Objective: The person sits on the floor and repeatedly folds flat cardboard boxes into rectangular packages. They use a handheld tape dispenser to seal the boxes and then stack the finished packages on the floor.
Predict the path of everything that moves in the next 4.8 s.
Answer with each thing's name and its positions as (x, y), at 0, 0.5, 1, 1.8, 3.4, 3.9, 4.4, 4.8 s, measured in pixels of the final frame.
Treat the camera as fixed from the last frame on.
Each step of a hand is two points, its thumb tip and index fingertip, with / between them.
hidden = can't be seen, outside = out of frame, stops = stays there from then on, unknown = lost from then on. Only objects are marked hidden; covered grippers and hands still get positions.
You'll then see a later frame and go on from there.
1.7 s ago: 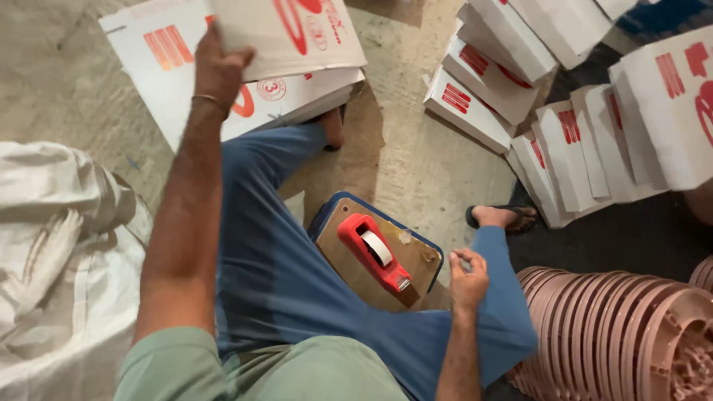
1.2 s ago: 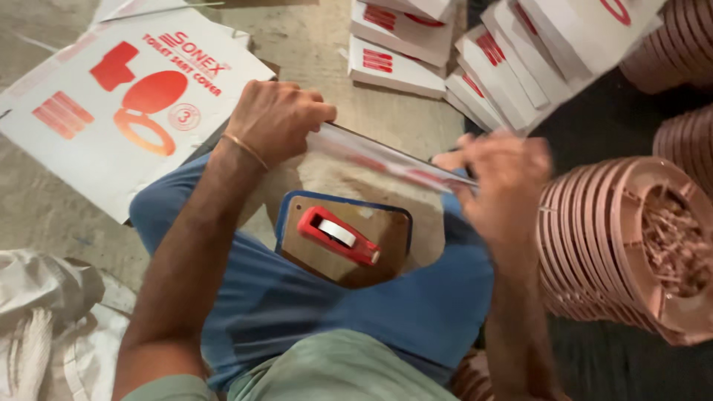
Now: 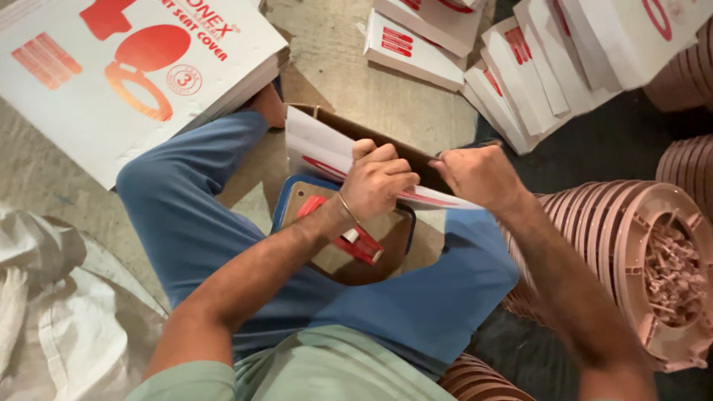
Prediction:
white cardboard box with red print: (379, 167) (360, 153) (364, 150) (361, 154) hidden hidden (346, 131) (358, 125)
left hand: (407, 187)/(412, 184) (360, 133)/(345, 114) (297, 114)/(295, 109) (285, 103)/(272, 85) unknown
right hand: (434, 163)/(451, 168) (395, 138)/(415, 141) (393, 119)/(413, 122) (466, 165)/(479, 159) (373, 247)/(375, 248) (398, 236)/(398, 235) (432, 115)/(427, 128) (413, 142)/(423, 152)

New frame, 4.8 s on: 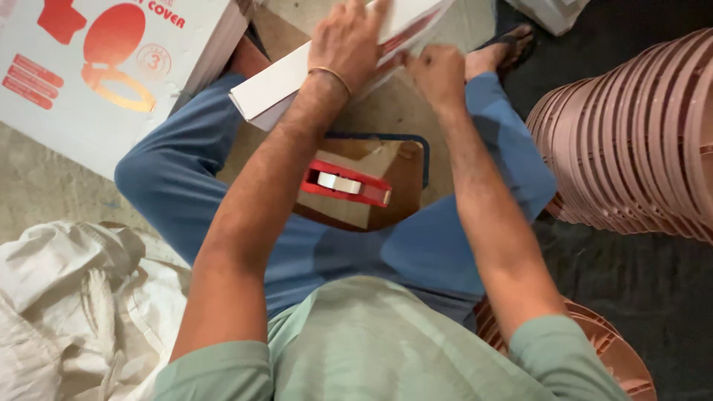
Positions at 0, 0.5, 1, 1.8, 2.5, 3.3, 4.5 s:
white cardboard box with red print: (340, 58) (325, 68) (320, 71) (347, 20) outside outside hidden
white cardboard box with red print: (102, 61) (102, 61) (102, 61) (102, 61) (102, 61) (53, 73) (335, 118)
left hand: (393, 46)/outside (315, 75)/(293, 40) (320, 71)/(298, 52) (317, 48)/(290, 34) (67, 164)/(62, 164) (141, 153)/(145, 163) (302, 102)/(322, 61)
right hand: (404, 62)/(419, 71) (381, 203)/(382, 201) (408, 176)/(405, 176) (331, 51)/(338, 48) outside (368, 123)/(370, 115) (398, 122)/(401, 115)

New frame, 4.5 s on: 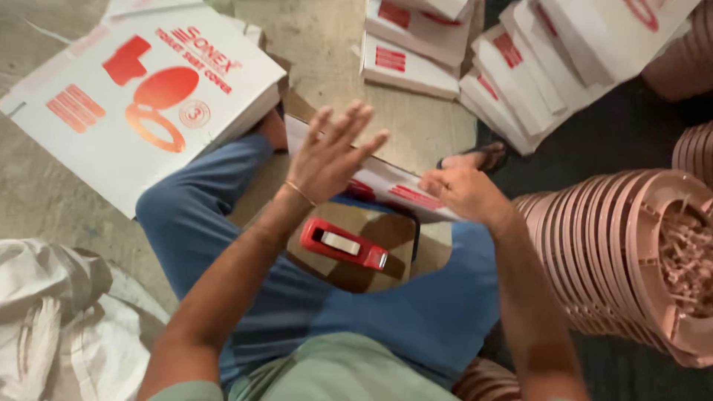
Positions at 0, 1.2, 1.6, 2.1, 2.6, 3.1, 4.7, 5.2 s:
left hand: (353, 161)/(379, 133) (387, 206)/(393, 201) (342, 149)/(327, 133) (299, 157)/(295, 146) (305, 149)/(301, 134) (293, 135)/(273, 108) unknown
right hand: (425, 189)/(425, 185) (406, 170)/(424, 170) (383, 152)/(403, 150) (385, 145)/(402, 138) (473, 188)/(487, 173) (465, 178)/(488, 164) (388, 259)/(398, 259) (412, 206)/(416, 208)

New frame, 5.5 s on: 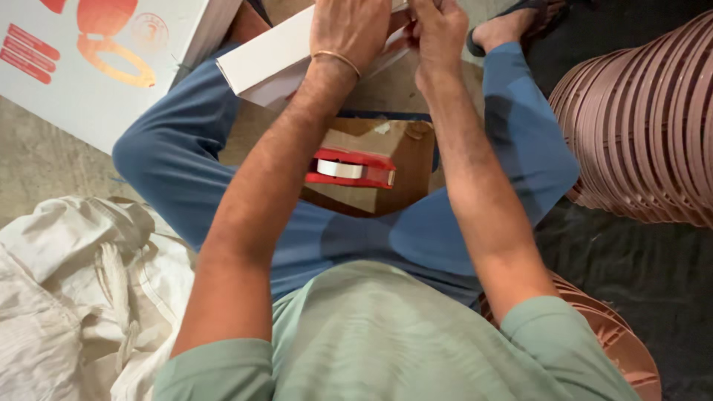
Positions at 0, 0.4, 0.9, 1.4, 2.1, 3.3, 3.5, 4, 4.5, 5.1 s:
white cardboard box with red print: (323, 47) (336, 39) (320, 45) (328, 26) outside outside outside outside hidden hidden
white cardboard box with red print: (95, 47) (95, 47) (95, 47) (95, 47) (95, 47) (92, 30) (109, 38) (48, 8) outside (362, 110)
right hand: outside/(418, 11) (404, 62)/(424, 69) (382, 189)/(385, 185) (408, 167)/(410, 167) (320, 27)/(327, 36) outside outside (393, 109)/(395, 100) (412, 128)/(448, 83) (413, 102)/(415, 99)

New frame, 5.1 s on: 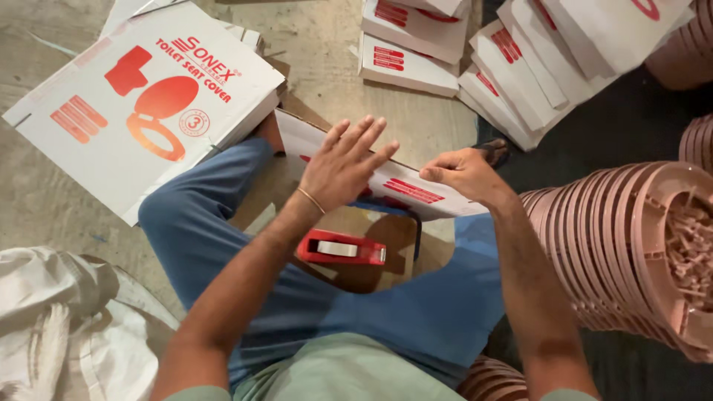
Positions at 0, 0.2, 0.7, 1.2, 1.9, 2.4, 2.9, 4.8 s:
white cardboard box with red print: (379, 178) (377, 158) (364, 160) (357, 156) (372, 151) (369, 147) (381, 145) (354, 136)
left hand: (365, 160)/(390, 133) (372, 167)/(386, 141) (389, 183)/(396, 179) (276, 110)/(250, 97) (291, 134)/(293, 120) (281, 117)/(265, 97) (346, 136)/(325, 125) unknown
right hand: (424, 170)/(424, 172) (426, 153)/(427, 153) (389, 151)/(405, 151) (382, 131)/(399, 128) (466, 160)/(480, 153) (455, 153)/(475, 134) (517, 132)/(483, 150) (418, 125)/(416, 137)

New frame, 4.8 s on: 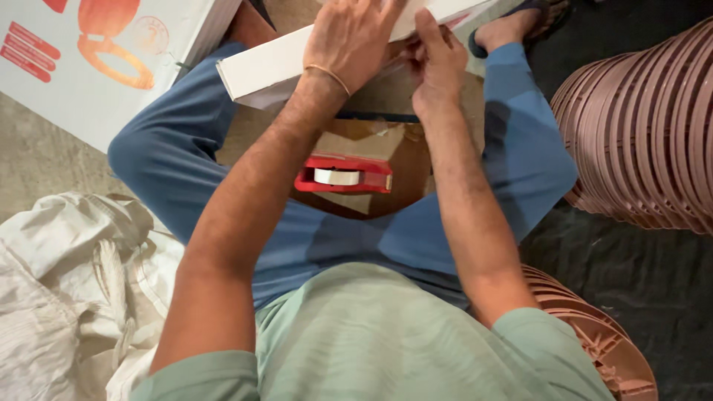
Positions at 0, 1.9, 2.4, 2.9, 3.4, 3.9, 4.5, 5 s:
white cardboard box with red print: (340, 47) (321, 33) outside (357, 44) outside outside hidden hidden
white cardboard box with red print: (95, 47) (95, 47) (95, 47) (95, 47) (113, 50) (103, 22) outside (317, 63)
right hand: (425, 18)/(424, 36) (356, 82)/(362, 87) (311, 28)/(323, 40) (306, 79)/(299, 24) outside (359, 83)/(359, 74) (415, 143)/(418, 136) (395, 134)/(412, 79)

